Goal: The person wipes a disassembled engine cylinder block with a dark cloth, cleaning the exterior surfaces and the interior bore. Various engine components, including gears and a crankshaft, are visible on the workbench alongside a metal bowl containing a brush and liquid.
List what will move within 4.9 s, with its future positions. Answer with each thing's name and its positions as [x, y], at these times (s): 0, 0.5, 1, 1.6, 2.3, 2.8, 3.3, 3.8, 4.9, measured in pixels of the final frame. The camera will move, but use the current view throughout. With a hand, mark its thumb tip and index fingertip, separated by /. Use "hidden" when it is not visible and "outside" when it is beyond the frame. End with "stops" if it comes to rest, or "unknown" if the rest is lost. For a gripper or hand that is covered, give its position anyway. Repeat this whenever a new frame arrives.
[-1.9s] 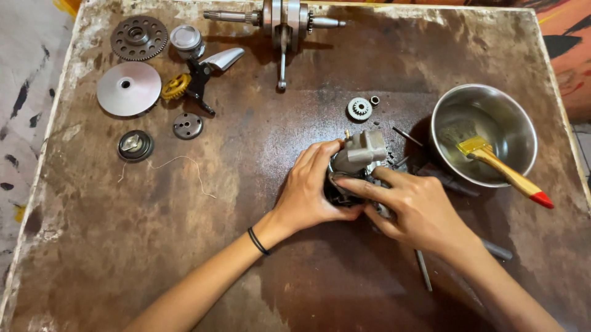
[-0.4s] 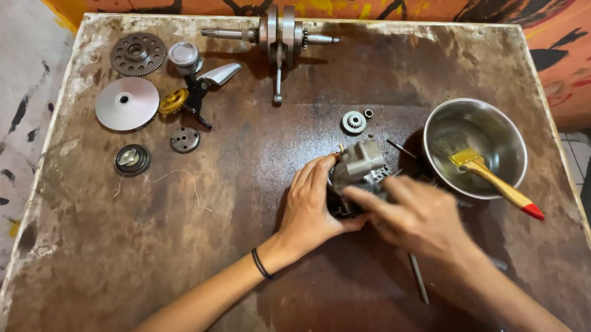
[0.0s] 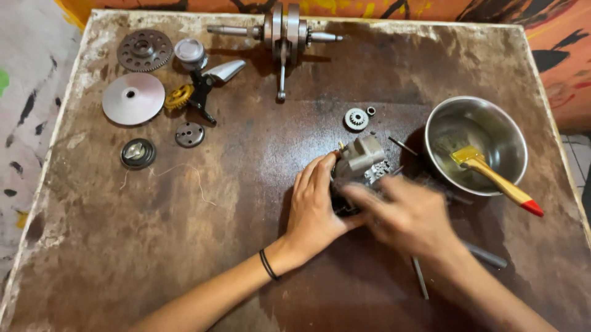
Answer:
grey metal engine part with angled flanged port: [358, 171] [359, 171] [335, 163] [333, 161] [329, 157] [331, 160] [330, 158] [335, 145] [331, 148]
dark grey patterned cloth: [371, 198] [378, 188] [386, 169] [376, 146] [348, 157] [361, 162] [370, 164] [352, 173] [355, 176]
left hand: [365, 213]/[332, 152] [360, 214]/[343, 146] [339, 195]/[331, 137] stops
right hand: [376, 210]/[352, 182] [387, 195]/[363, 176] [389, 175]/[368, 148] [371, 163]/[341, 136] [353, 175]/[326, 142] [355, 162]/[331, 130] [354, 165]/[334, 130] [346, 183]/[318, 139] [349, 186]/[320, 148]

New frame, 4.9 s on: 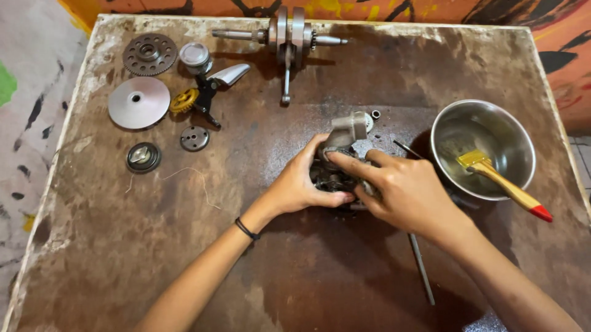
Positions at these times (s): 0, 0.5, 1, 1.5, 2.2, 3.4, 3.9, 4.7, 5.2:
grey metal engine part with angled flanged port: [340, 152] [337, 155] [337, 160] [339, 150] [339, 159] [337, 152] [337, 150] [342, 159] [346, 167]
dark grey patterned cloth: [364, 181] [359, 180] [373, 169] [357, 168] [367, 174] [383, 199] [372, 194] [396, 204] [406, 159]
left hand: [346, 198]/[338, 139] [344, 197]/[337, 137] [346, 199]/[340, 137] [346, 195]/[340, 135] [350, 195]/[338, 131] [351, 195]/[339, 137] [352, 196]/[339, 135] [354, 201]/[346, 140] [346, 202]/[330, 126]
right hand: [357, 191]/[329, 152] [362, 197]/[335, 164] [375, 184]/[352, 157] [357, 184]/[331, 148] [361, 186]/[325, 144] [378, 168]/[358, 152] [368, 163]/[351, 149] [393, 178]/[368, 155] [407, 136]/[389, 110]

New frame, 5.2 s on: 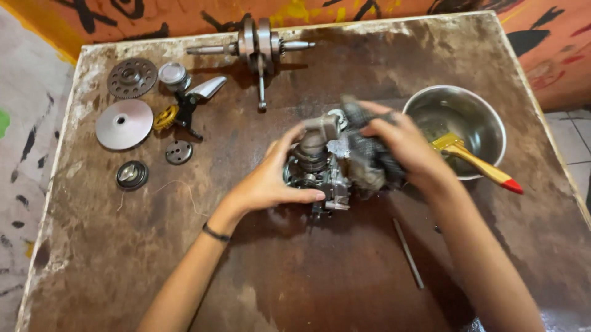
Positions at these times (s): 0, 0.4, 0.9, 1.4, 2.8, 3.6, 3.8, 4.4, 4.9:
grey metal engine part with angled flanged port: [316, 166] [318, 167] [323, 181] [291, 198] [299, 170] [294, 161] [292, 164] [294, 155] [297, 148]
dark grey patterned cloth: [371, 152] [368, 169] [362, 211] [336, 245] [328, 201] [333, 168] [328, 169] [322, 195] [325, 169]
left hand: [319, 199]/[297, 129] [332, 202]/[308, 148] [328, 218]/[294, 148] [312, 205]/[306, 177] [314, 184]/[299, 132] [305, 178]/[310, 139] [301, 181]/[309, 142] [300, 173]/[309, 131] [303, 163]/[310, 131]
right hand: [368, 130]/[350, 107] [356, 137]/[352, 146] [353, 188]/[339, 166] [341, 268]/[319, 212] [317, 209]/[305, 158] [331, 177]/[312, 156] [327, 184]/[308, 159] [326, 192]/[316, 153] [320, 167]/[315, 133]

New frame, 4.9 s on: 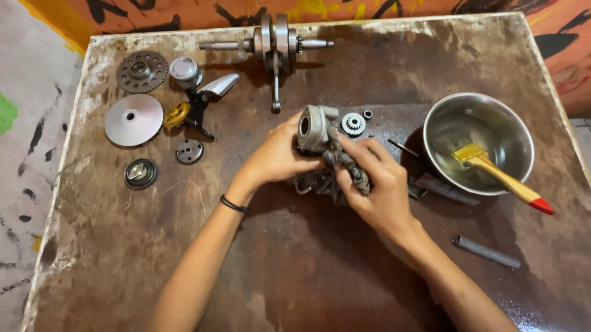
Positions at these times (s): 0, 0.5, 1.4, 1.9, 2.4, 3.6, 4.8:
grey metal engine part with angled flanged port: [317, 148] [320, 144] [316, 145] [315, 145] [316, 147] [326, 120] [324, 125]
dark grey patterned cloth: [347, 172] [352, 164] [347, 179] [345, 169] [354, 204] [356, 113] [360, 127]
left hand: [322, 164]/[332, 130] [330, 161]/[331, 127] [328, 161]/[333, 124] [324, 161]/[331, 119] [329, 165]/[333, 129] [331, 126]/[333, 117] [334, 138]/[341, 108]
right hand: [342, 170]/[339, 133] [351, 144]/[356, 132] [341, 170]/[342, 144] [341, 174]/[334, 144] [351, 194]/[335, 162] [345, 120]/[340, 96] [361, 141]/[340, 120]

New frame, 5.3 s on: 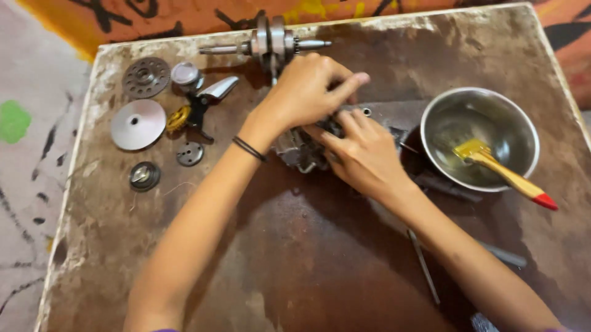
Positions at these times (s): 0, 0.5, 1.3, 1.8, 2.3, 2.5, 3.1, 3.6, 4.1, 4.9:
grey metal engine part with angled flanged port: [305, 146] [307, 132] [307, 127] [305, 133] [304, 139] [300, 147] [313, 166] [295, 157] [281, 163] [288, 164]
dark grey patterned cloth: [332, 131] [337, 149] [357, 163] [335, 154] [325, 173] [324, 175] [350, 175] [326, 195] [318, 194] [311, 208]
left hand: [363, 79]/[345, 95] [364, 55]/[348, 84] [356, 49]/[345, 79] [346, 47]/[347, 52] [343, 53]/[334, 69] [338, 62]/[331, 77] [340, 109]/[346, 88] [278, 126]/[287, 104] [253, 130]/[256, 140] [270, 125]/[278, 123]
right hand: [331, 152]/[311, 130] [334, 139]/[319, 112] [348, 138]/[335, 109] [334, 120]/[331, 98] [327, 140]/[330, 108] [326, 140]/[328, 109] [346, 144]/[329, 129] [320, 177]/[303, 137] [318, 181]/[300, 146] [313, 191]/[303, 145]

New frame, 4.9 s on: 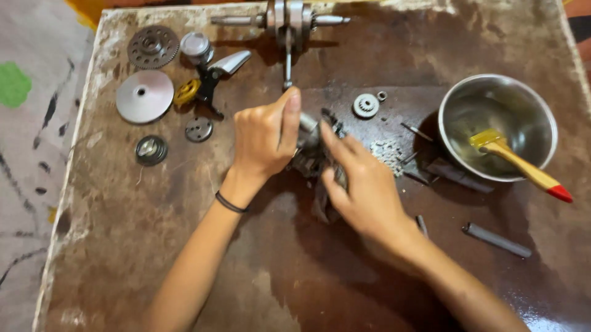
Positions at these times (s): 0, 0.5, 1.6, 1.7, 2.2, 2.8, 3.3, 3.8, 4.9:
grey metal engine part with angled flanged port: [309, 143] [320, 143] [312, 147] [313, 149] [314, 147] [316, 149] [315, 147] [329, 143] [325, 146]
dark grey patterned cloth: [328, 189] [337, 184] [341, 192] [342, 179] [341, 181] [340, 186] [337, 190] [325, 194] [349, 188]
left hand: [296, 100]/[300, 100] [312, 98]/[314, 102] [301, 103]/[305, 102] [305, 105]/[306, 104] [302, 101]/[304, 101] [304, 103]/[306, 103] [301, 103]/[304, 102] [317, 102]/[316, 106] [327, 102]/[324, 106]
right hand: [332, 173]/[325, 125] [345, 171]/[336, 128] [339, 180]/[330, 137] [338, 172]/[328, 132] [339, 170]/[330, 127] [335, 177]/[329, 132] [332, 187]/[329, 135] [321, 205]/[311, 168] [352, 167]/[343, 131]

